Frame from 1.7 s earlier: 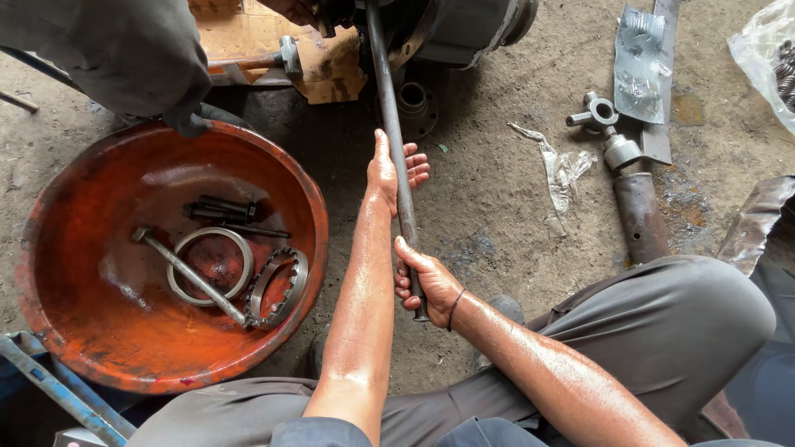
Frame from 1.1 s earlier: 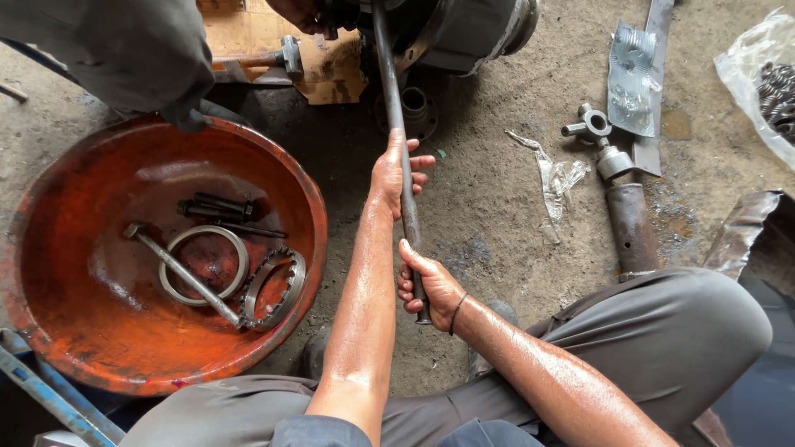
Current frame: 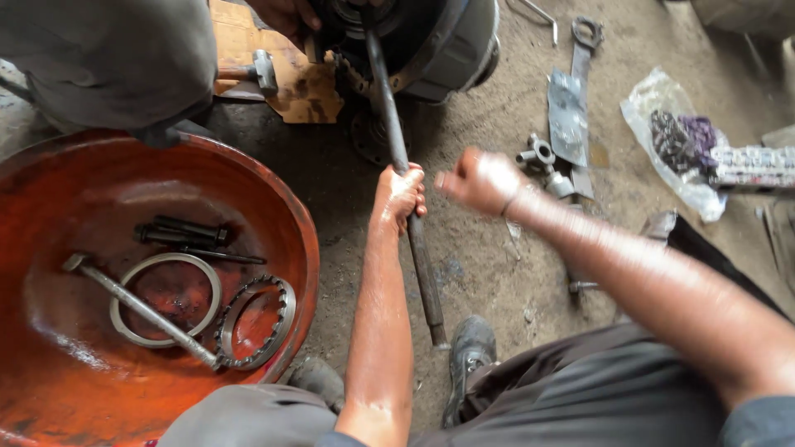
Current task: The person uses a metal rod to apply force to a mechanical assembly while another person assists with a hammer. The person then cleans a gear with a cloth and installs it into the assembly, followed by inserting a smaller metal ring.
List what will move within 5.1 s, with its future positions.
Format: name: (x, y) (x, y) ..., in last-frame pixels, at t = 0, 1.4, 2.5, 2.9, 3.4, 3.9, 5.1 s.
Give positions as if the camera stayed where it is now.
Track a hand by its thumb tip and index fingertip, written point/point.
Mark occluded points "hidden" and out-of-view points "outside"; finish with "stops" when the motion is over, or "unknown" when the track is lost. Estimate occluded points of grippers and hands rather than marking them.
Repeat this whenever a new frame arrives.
long steel rod: (402, 176) (414, 151) (400, 153) (397, 153) (399, 152) (394, 166) (364, 187)
left hand: (422, 172)/(418, 170) (424, 180)/(417, 179) (416, 182)/(412, 180) (413, 182)/(409, 179) (413, 177)/(410, 175) (410, 183)/(403, 181) (354, 193)/(351, 199)
right hand: (437, 182)/(464, 178) outside/(355, 25) outside/(363, 8) outside/(363, 22) outside/(369, 20) (346, 62)/(361, 89) (345, 174)/(348, 187)

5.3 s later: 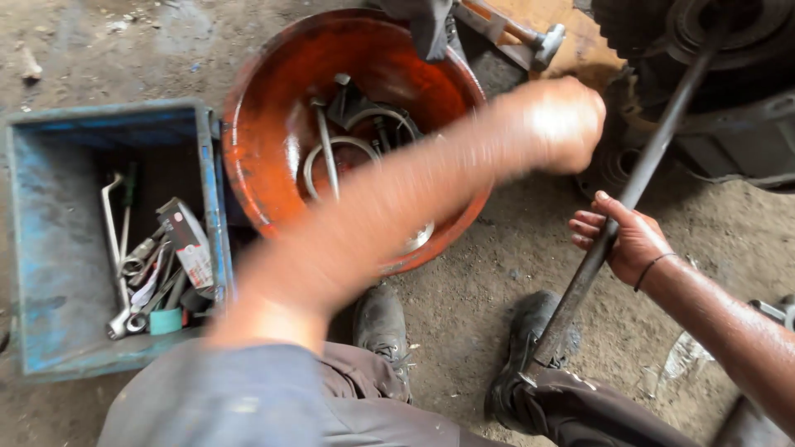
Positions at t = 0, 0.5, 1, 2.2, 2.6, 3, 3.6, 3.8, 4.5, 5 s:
long steel rod: (624, 205) (620, 241) hidden (643, 264) (643, 264) (643, 264) (643, 264) (643, 264) (613, 213) (614, 225)
long silver hex bolt: (329, 159) (329, 159) (329, 159) (383, 221) (467, 232) (734, 236) (683, 194) (702, 190) (766, 265) outside
left hand: (567, 146)/(563, 146) (298, 235)/(296, 228) (176, 280)/(176, 275) (355, 261)/(350, 253) (474, 298)/(461, 295) (541, 267)/(513, 249) (685, 115)/(656, 119) (748, 38)/(734, 29) (624, 169)/(593, 200) (620, 218)/(587, 234)
right hand: (605, 196)/(596, 203) (609, 236)/(596, 242) (378, 227)/(379, 213) (524, 207)/(535, 202) (489, 231)/(449, 247) outside/(749, 275) (754, 236)/(745, 234) (753, 226)/(764, 219) (759, 282)/(753, 297) (784, 377)/(769, 411)

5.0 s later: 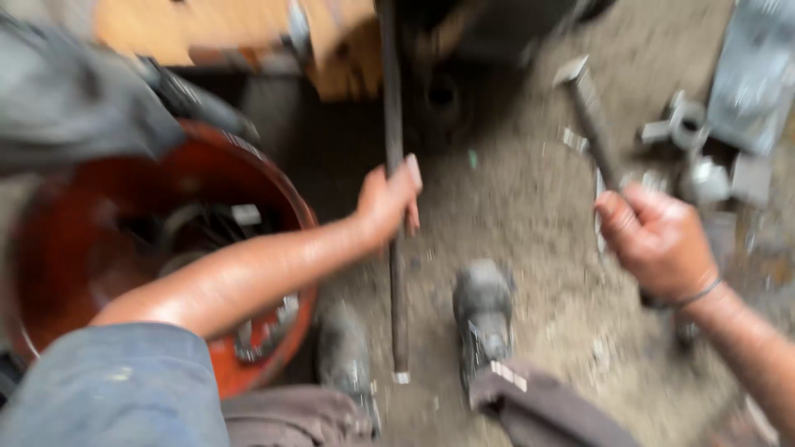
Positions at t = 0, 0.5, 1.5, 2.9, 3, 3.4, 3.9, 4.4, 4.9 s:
long steel rod: (396, 186) (410, 184) (385, 151) (413, 212) (419, 226) (429, 234) (448, 224) (405, 190) (400, 118)
long silver hex bolt: (612, 180) (575, 170) (555, 198) (212, 255) stops
left hand: (415, 161)/(411, 189) (433, 197)/(423, 210) (421, 114)/(415, 130) (443, 160)/(429, 171) (444, 171)/(430, 181) (448, 166)/(430, 179) (462, 210)/(448, 224) (436, 221)/(430, 232) (437, 209)/(430, 217)
right hand: (601, 204)/(617, 234) (563, 193)/(572, 214) (539, 205)/(559, 214) (430, 280)/(412, 318) (424, 296)/(418, 330) (408, 333)/(439, 367) (402, 293)/(432, 323) (387, 336)/(412, 362) (393, 332)/(403, 350)

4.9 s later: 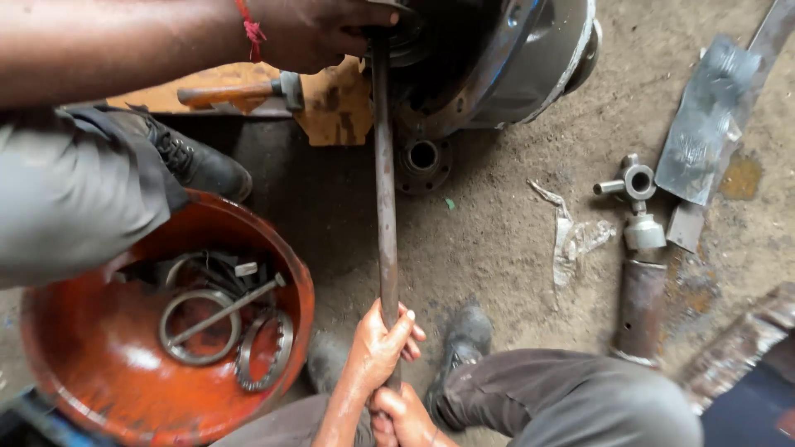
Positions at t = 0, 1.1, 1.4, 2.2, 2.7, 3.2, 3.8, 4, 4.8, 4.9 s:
long steel rod: (386, 223) (394, 216) (400, 205) (397, 206) (400, 196) (402, 188) (401, 187) (403, 187) (407, 182) (409, 183)
left hand: (411, 306)/(407, 307) (390, 346)/(414, 357) (393, 350)/(416, 357) (391, 359)/(412, 364) (393, 357)/(417, 363) (398, 358)/(422, 363) (401, 354)/(426, 358) (403, 353)/(428, 357) (411, 349)/(435, 354) (411, 350)/(435, 353)
right hand: (376, 395)/(383, 411) (389, 368)/(381, 376) (394, 369)/(384, 374) (392, 372)/(385, 383) (397, 369)/(389, 373) (401, 372)/(393, 374) (405, 365)/(398, 369) (406, 363)/(400, 368) (411, 360)/(407, 365) (413, 358)/(406, 367)

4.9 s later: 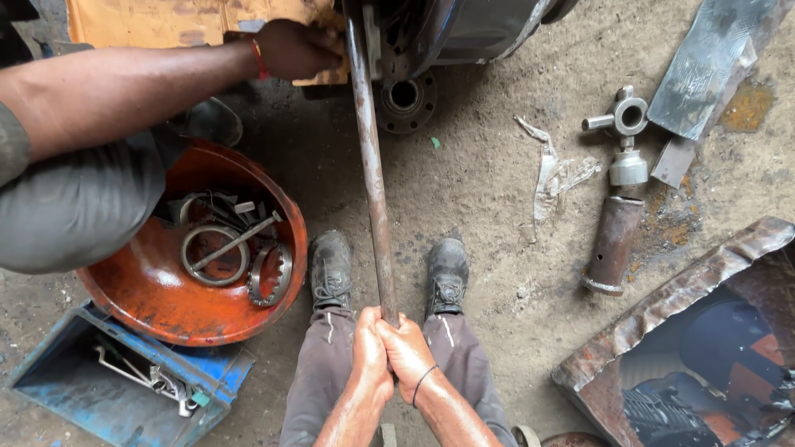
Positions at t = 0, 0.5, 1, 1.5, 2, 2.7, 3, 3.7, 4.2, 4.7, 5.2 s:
long steel rod: (371, 168) (366, 168) (362, 174) (364, 173) (365, 174) (368, 172) (371, 175) (379, 175) (385, 175) (349, 89) hidden
left hand: (377, 312)/(397, 312) (374, 312)/(394, 314) (368, 309)/(389, 313) (369, 309)/(390, 310) (373, 311)/(395, 313) (375, 309)/(398, 310) (376, 309)/(399, 310) (359, 300)/(373, 296) (339, 300)/(343, 289) (336, 282)/(345, 272) (359, 299)/(364, 289)
right hand: (374, 322)/(371, 326) (372, 323)/(371, 322) (369, 320)/(365, 316) (370, 318)/(367, 315) (371, 319)/(368, 316) (374, 318)/(372, 315) (377, 318)/(372, 315) (375, 319)/(367, 323) (383, 268)/(389, 277) (340, 125)/(368, 112) (368, 269)/(377, 255)

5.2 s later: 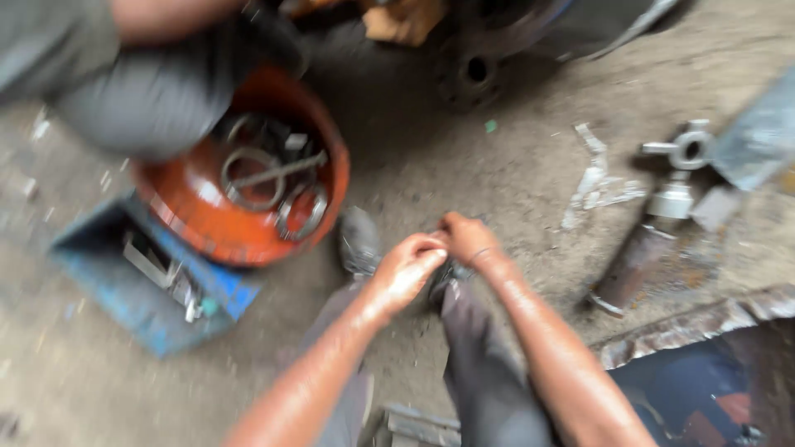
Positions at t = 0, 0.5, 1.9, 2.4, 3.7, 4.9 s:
left hand: (441, 255)/(443, 248) (344, 271)/(337, 270) (274, 143)/(283, 150) (269, 133)/(277, 138) (282, 144)/(283, 146) (268, 217)/(247, 220)
right hand: (436, 237)/(445, 228) (403, 259)/(405, 245) (352, 278)/(352, 263) (401, 86)/(419, 78) outside outside

